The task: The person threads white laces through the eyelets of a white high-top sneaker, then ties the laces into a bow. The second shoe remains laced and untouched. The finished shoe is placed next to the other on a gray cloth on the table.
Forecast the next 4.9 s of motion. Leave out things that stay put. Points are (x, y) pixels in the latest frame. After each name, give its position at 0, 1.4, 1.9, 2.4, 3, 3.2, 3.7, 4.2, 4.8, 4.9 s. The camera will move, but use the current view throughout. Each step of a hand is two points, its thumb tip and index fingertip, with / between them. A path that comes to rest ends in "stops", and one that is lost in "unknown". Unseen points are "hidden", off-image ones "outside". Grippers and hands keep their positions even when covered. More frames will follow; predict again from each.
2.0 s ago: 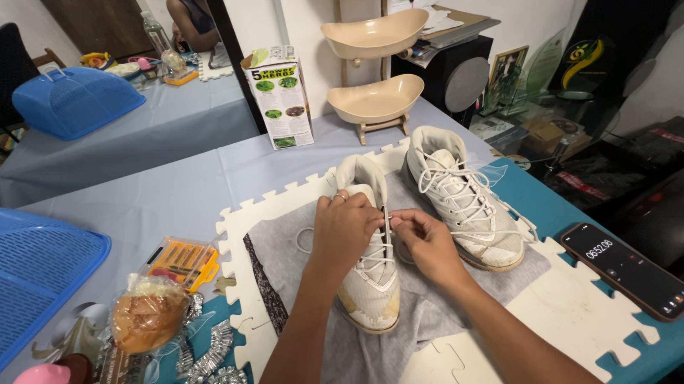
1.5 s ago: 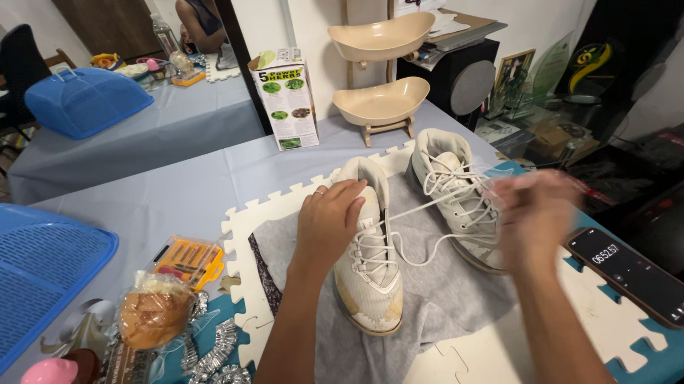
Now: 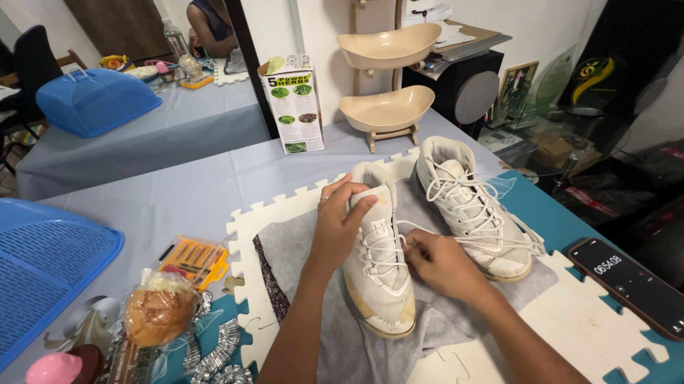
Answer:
white shoelace: (392, 243) (387, 239) (386, 241) (377, 241) (377, 242) (376, 243) (370, 250) stops
left hand: (371, 201)/(369, 197) (372, 201)/(367, 196) (371, 202)/(365, 195) (363, 192)/(358, 198) (375, 239)/(368, 240) (374, 246)/(370, 239) (355, 207)/(349, 186) (347, 227)/(356, 224) (356, 232)/(359, 228) (358, 231)/(359, 227)
right hand: (403, 251)/(401, 239) (497, 109)/(494, 120) (506, 44)/(484, 45) (371, 231)/(374, 252) (381, 225)/(374, 221) (379, 232)/(371, 225) (368, 247)/(364, 235) (370, 245)/(372, 237) (365, 246)/(372, 244) (364, 245)/(371, 244)

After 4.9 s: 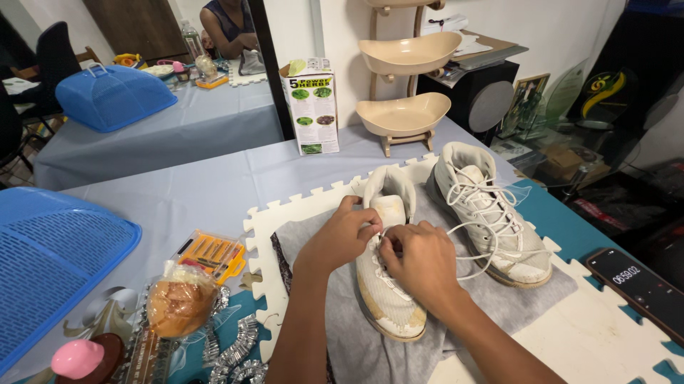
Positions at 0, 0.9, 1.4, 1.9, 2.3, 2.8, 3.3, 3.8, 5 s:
left hand: (377, 229)/(378, 226) (374, 226)/(372, 226) (375, 228)/(372, 227) (375, 226)/(373, 226) (375, 227)/(373, 226) (367, 226)/(374, 224) (368, 230)/(374, 223) (368, 229)/(375, 221) (350, 206)/(353, 205)
right hand: (383, 243)/(390, 243) (379, 245)/(385, 243) (379, 245)/(387, 246) (380, 246)/(386, 245) (373, 240)/(381, 243) (371, 242)/(376, 236) (374, 239)/(376, 232) (375, 237)/(376, 228) (384, 269)/(375, 223)

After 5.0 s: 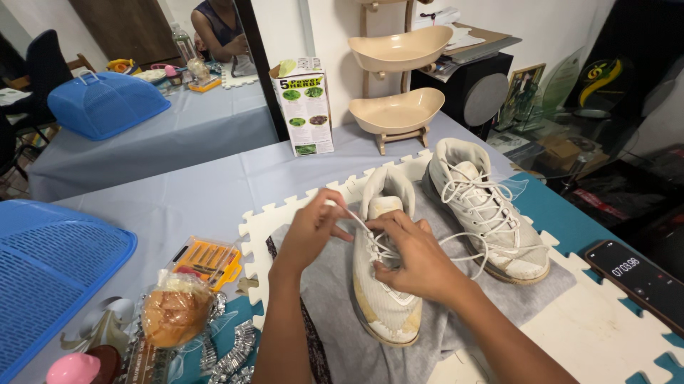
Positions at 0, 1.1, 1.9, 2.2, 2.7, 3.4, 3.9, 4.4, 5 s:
white shoelace: (375, 241) (377, 240) (379, 245) (377, 239) (389, 246) stops
left hand: (341, 208)/(344, 207) (296, 200)/(285, 202) (349, 214)/(346, 215) (292, 203)/(288, 199) (361, 226)/(355, 228) (336, 191)/(325, 178) (378, 204)/(366, 195) (372, 191)/(377, 197) (331, 196)/(319, 220)
right hand: (376, 271)/(366, 225) (375, 279)/(384, 196) (384, 292)/(402, 184) (389, 292)/(403, 184) (398, 291)/(416, 178) (393, 266)/(417, 184) (396, 293)/(403, 205) (393, 302)/(396, 214) (428, 210)/(439, 223)

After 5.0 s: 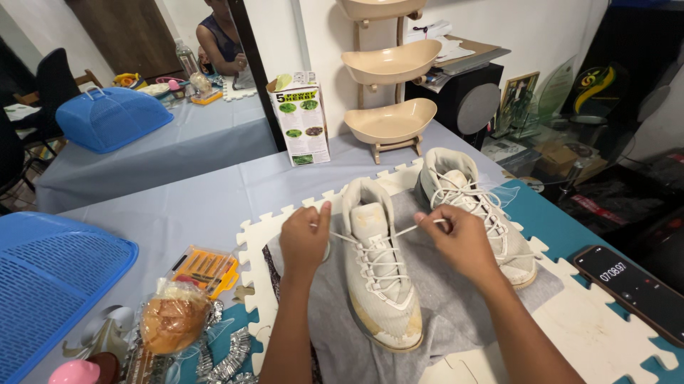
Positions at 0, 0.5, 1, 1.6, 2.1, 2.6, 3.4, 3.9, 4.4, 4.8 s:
white shoelace: (379, 253) (382, 255) (384, 251) (379, 254) (388, 251) (388, 233) (384, 253) (387, 253) (400, 253) (401, 254)
left hand: (326, 207)/(315, 230) (349, 200)/(345, 194) (341, 200)/(341, 201) (339, 210)/(329, 238) (396, 234)/(404, 228) (335, 217)/(342, 211) (372, 206)/(373, 216) (386, 221)/(384, 219) (393, 220)/(394, 217) (393, 219)/(396, 215)
right hand: (419, 218)/(431, 231) (426, 209)/(419, 241) (418, 214)/(407, 213) (409, 224)/(412, 248) (396, 236)/(403, 214) (499, 184)/(478, 192) (405, 219)/(399, 218) stops

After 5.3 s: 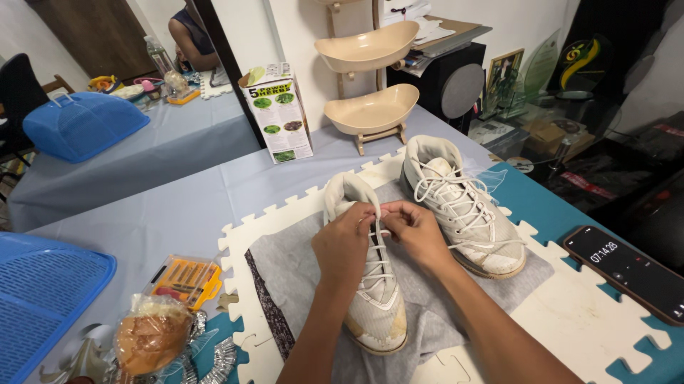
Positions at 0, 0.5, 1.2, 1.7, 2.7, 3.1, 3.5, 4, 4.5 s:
white shoelace: (376, 251) (381, 238) (367, 247) (372, 241) (367, 248) (367, 248) (367, 248) (404, 215) (384, 226)
left hand: (371, 215)/(369, 211) (369, 206)/(361, 198) (341, 203)/(343, 201) (355, 204)/(348, 207) (345, 193)/(358, 193) (348, 193)/(360, 188) (352, 194)/(357, 200) (404, 224)/(407, 196) (367, 241)/(367, 239)
right hand: (384, 216)/(378, 212) (448, 178)/(442, 179) (390, 215)/(387, 190) (412, 211)/(412, 199) (372, 313)/(385, 248) (377, 312)/(379, 251) (375, 306)/(389, 269) (432, 211)/(421, 219) (534, 153)/(522, 131)

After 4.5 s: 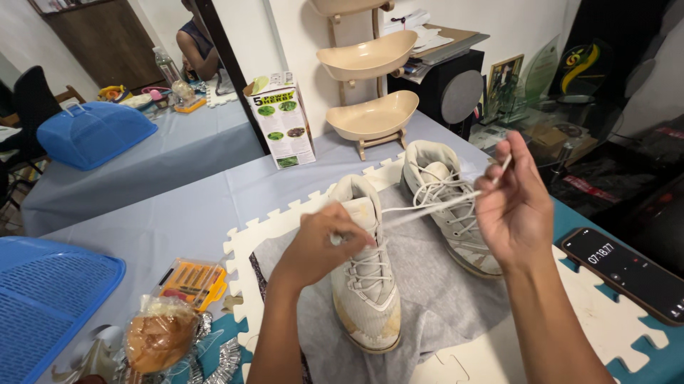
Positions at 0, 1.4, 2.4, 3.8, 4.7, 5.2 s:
white shoelace: (385, 229) (360, 252) (356, 253) (361, 245) (364, 245) (366, 248)
left hand: (368, 243)/(369, 241) (328, 224)/(327, 224) (323, 226)/(324, 226) (212, 228)/(200, 231) (289, 206)/(283, 198) (352, 207)/(351, 210)
right hand: (528, 159)/(516, 138) (344, 237)/(346, 231) (332, 223)/(330, 213) (400, 214)/(405, 222) (427, 200)/(421, 203) (353, 290)/(390, 208)

